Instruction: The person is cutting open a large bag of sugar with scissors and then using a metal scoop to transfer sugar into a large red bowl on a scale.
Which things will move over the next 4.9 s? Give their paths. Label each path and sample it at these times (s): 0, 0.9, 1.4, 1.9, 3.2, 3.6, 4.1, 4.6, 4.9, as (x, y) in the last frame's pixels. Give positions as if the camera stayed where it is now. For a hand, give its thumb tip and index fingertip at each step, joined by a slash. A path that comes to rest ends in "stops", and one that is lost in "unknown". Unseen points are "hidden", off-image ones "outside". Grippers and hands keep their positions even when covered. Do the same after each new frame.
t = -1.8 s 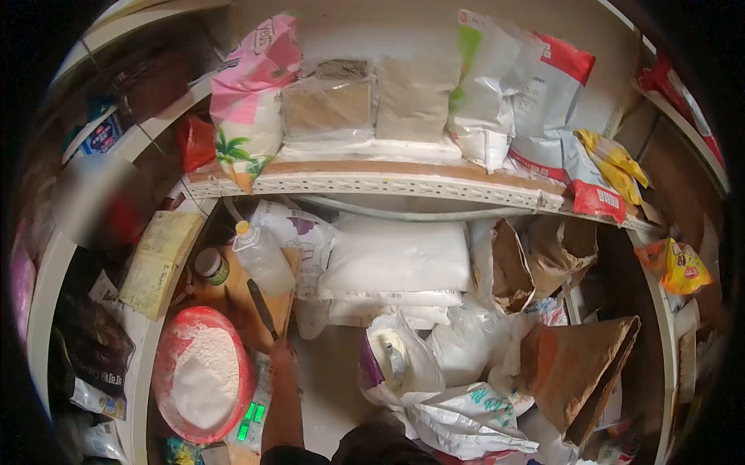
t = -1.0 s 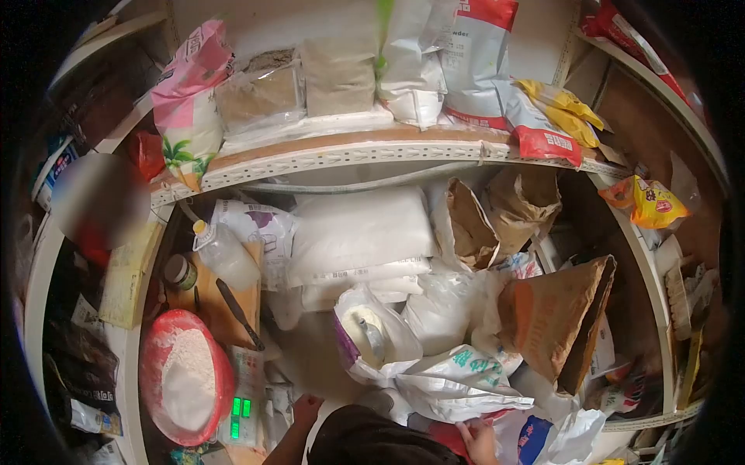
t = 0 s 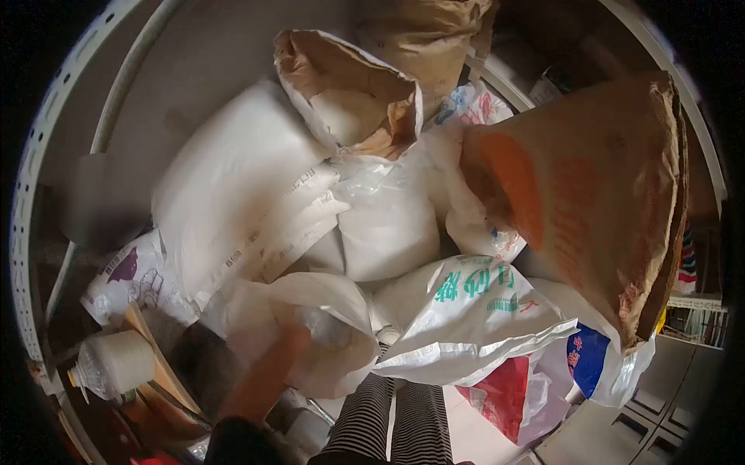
metal scoop: (325, 328) (289, 353) (283, 350) (278, 346) (552, 409) (515, 402) (529, 423) (534, 360) (540, 388)
white sugar sack with green lettering: (468, 322) (468, 322) (468, 322) (468, 322) (468, 322) (475, 312) (504, 338) (487, 335) (503, 333)
left hand: (299, 340)/(296, 337) (263, 390)/(257, 379) unknown

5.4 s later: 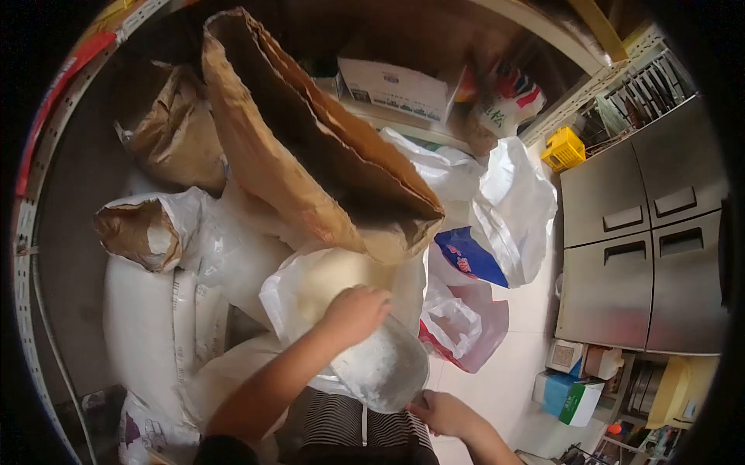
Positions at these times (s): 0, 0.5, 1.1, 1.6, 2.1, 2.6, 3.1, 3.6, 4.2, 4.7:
metal scoop: (381, 366) (363, 344) (370, 355) (386, 312) (377, 300) (362, 308) (355, 311) (370, 329) (386, 372) (404, 394)
white sugar sack with green lettering: (332, 308) (333, 314) (342, 308) (338, 318) (344, 314) (350, 320) (361, 323) (338, 291) stops
left hand: (386, 310)/(384, 301) (434, 328)/(423, 303) (456, 339)/(446, 317) (430, 379)/(428, 371) (372, 383)/(376, 385) (385, 415)/(380, 413) (379, 426)/(377, 421) (355, 371)/(363, 358) (365, 383)/(366, 377) (391, 408)/(388, 398)
right hand: (407, 407)/(424, 411) (403, 405)/(414, 411) (408, 419)/(401, 408) (418, 351)/(432, 346) (396, 319)/(408, 319) (372, 344)/(386, 345) (360, 349)/(374, 351) (388, 389)/(402, 390) (418, 449)/(435, 441) outside/(451, 458)

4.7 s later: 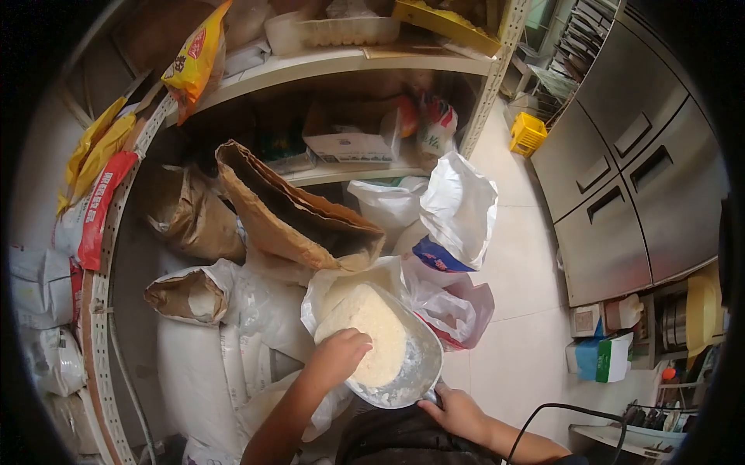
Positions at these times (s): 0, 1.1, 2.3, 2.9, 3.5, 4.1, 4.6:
metal scoop: (383, 346) (393, 363) outside outside outside outside outside
left hand: (369, 348)/(368, 344) (362, 343)/(361, 334) outside outside outside outside outside
right hand: (421, 405)/(436, 396) (435, 421)/(449, 412) outside outside outside outside outside

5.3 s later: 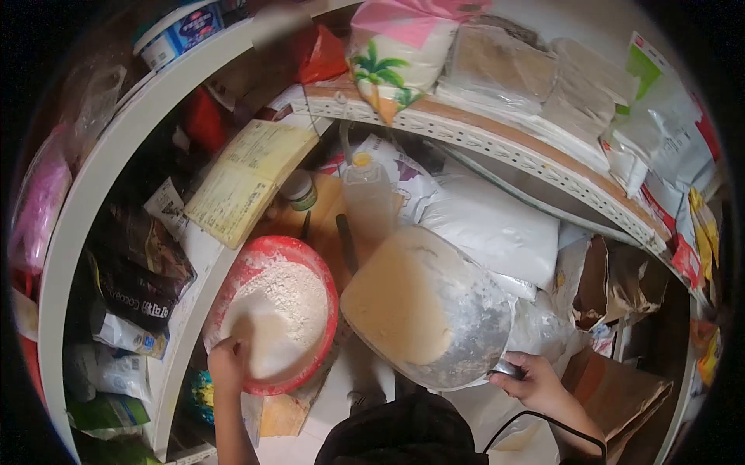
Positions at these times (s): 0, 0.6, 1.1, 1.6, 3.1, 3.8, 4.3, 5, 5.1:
metal scoop: (426, 308) (375, 332) (344, 352) (335, 366) hidden (302, 343) (248, 335) (234, 341) (230, 343)
left hand: (244, 347)/(240, 346) (390, 380)/(396, 362) (380, 403)/(382, 393) (301, 397)/(301, 389) unknown
right hand: (493, 382)/(494, 372) (437, 411)/(442, 393) (414, 423)/(415, 408) (406, 434)/(406, 419) unknown

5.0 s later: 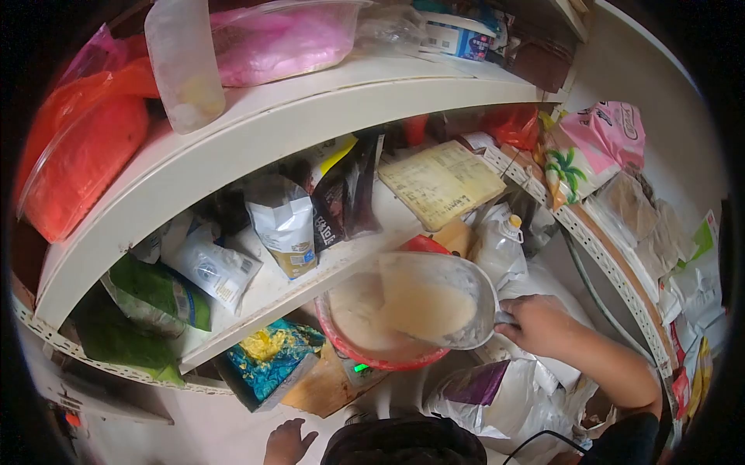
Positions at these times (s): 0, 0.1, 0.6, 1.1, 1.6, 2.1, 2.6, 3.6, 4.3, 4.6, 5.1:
metal scoop: (433, 300) (435, 300) (435, 298) (437, 292) (430, 272) (426, 268) (526, 283) (586, 416) (567, 380) (560, 381) (555, 381)
left hand: (318, 435)/(303, 423) (317, 435)/(302, 423) (319, 436)/(304, 424) (318, 438)/(302, 426) (318, 438)/(302, 426) (316, 430)/(308, 419) (392, 355)/(405, 353) (372, 309)/(376, 298) (366, 303)/(370, 301) stops
right hand: (502, 332)/(506, 313) (503, 331)/(507, 313) (507, 330)/(511, 310) (512, 325)/(515, 304) (520, 313)/(513, 286) (533, 311)/(519, 278) (560, 358)/(560, 347) (566, 455)/(558, 462) (553, 433)/(550, 435) (547, 434)/(544, 437) (543, 434)/(540, 436)

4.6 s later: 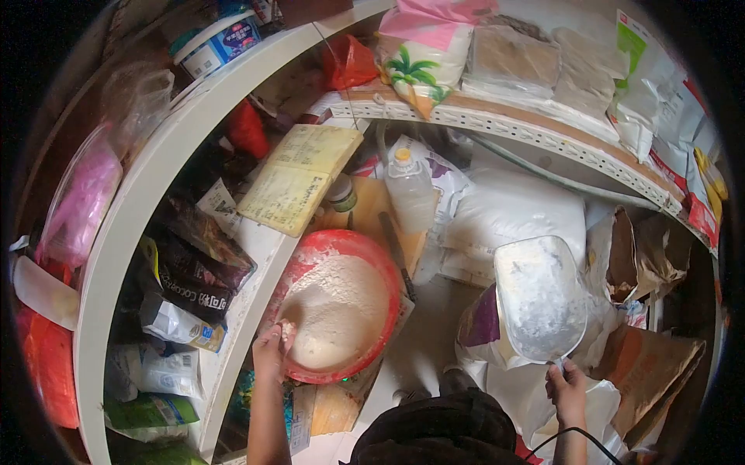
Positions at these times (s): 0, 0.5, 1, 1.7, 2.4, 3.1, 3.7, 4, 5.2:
metal scoop: (540, 299) (534, 301) (521, 300) (478, 315) (403, 316) (414, 320) (433, 323) (423, 332) (413, 319)
left hand: (281, 330)/(285, 327) (284, 330)/(289, 329) (292, 333)/(292, 324) (326, 351)/(327, 321) (326, 309)/(326, 303) (313, 327)/(311, 306) (324, 326)/(321, 315) (320, 317)/(318, 314) (312, 311)/(309, 308)
right hand: (553, 366)/(553, 369) (548, 368)/(547, 370) (538, 369)/(539, 372) (517, 380)/(518, 379) (473, 370)/(473, 363) (481, 376)/(479, 371) (492, 386)/(488, 376) (483, 393)/(480, 382) (471, 380)/(473, 379)

